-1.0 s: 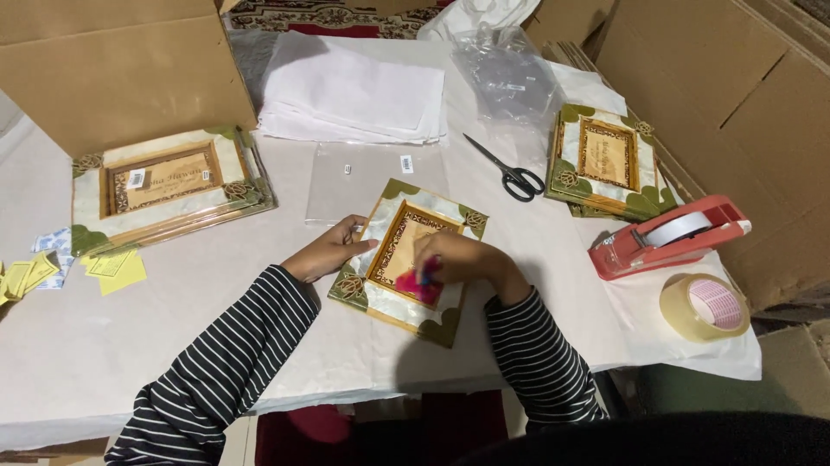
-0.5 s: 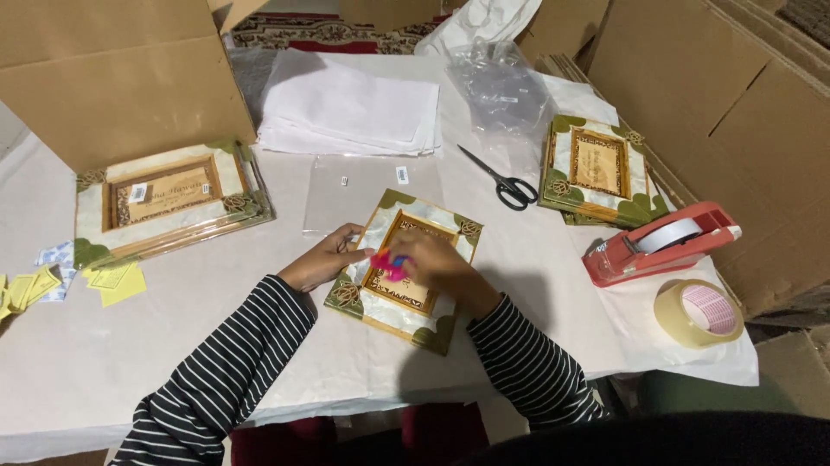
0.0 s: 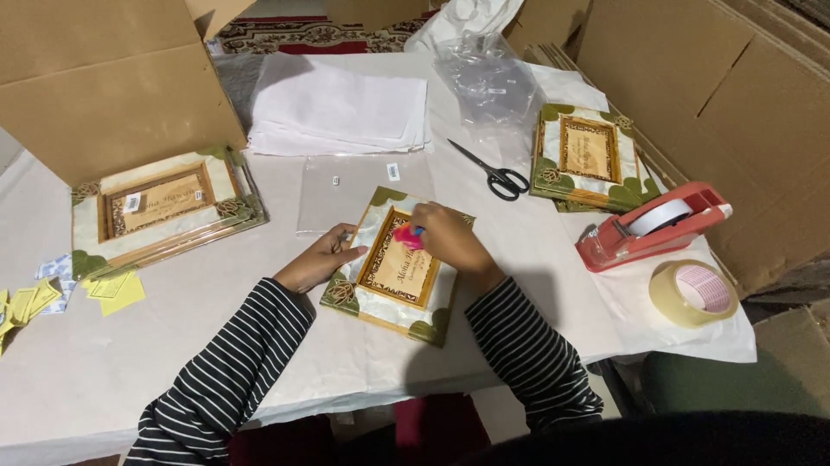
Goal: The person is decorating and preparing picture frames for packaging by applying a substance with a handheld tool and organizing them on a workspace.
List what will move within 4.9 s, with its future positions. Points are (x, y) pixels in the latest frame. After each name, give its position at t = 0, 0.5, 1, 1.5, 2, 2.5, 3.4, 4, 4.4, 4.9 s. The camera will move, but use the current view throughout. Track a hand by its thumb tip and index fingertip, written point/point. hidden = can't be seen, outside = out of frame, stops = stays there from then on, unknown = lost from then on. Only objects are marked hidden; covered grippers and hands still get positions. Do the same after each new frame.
small pink duster with blue handle: (411, 236) (380, 279) (416, 261) (377, 283) (418, 233) (371, 289) (396, 230) (392, 228) (394, 227) (427, 227)
right hand: (426, 237)/(417, 240) (381, 286)/(370, 281) (427, 263)/(411, 262) (392, 288)/(374, 283) (433, 238)/(421, 240) (379, 297)/(367, 292) (405, 229)/(401, 226) (401, 235)/(395, 230) (400, 232)/(402, 228) (431, 236)/(442, 233)

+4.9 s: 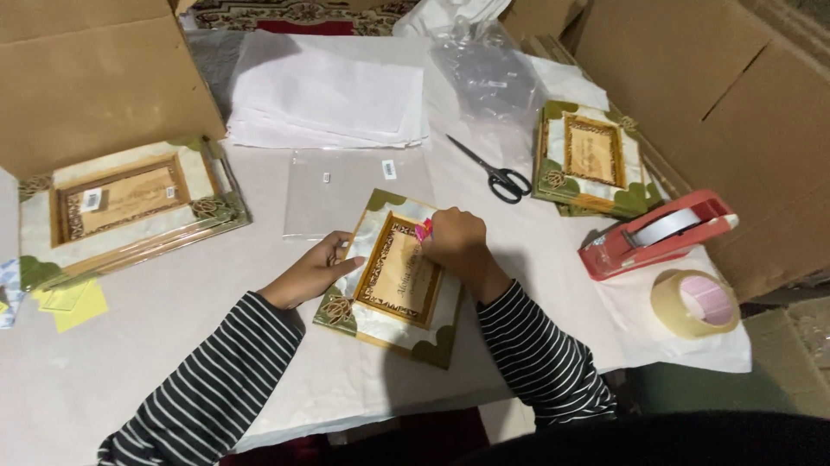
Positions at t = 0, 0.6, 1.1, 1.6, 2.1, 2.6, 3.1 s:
small pink duster with blue handle: (424, 229) (391, 224) (398, 226) (420, 239) (395, 228) (371, 268) (375, 303)
right hand: (429, 239)/(440, 235) (397, 230)/(393, 225) (411, 233)/(398, 233) (428, 240)/(425, 240) (398, 233)/(392, 226) (374, 276)/(363, 267) (380, 318)/(368, 306)

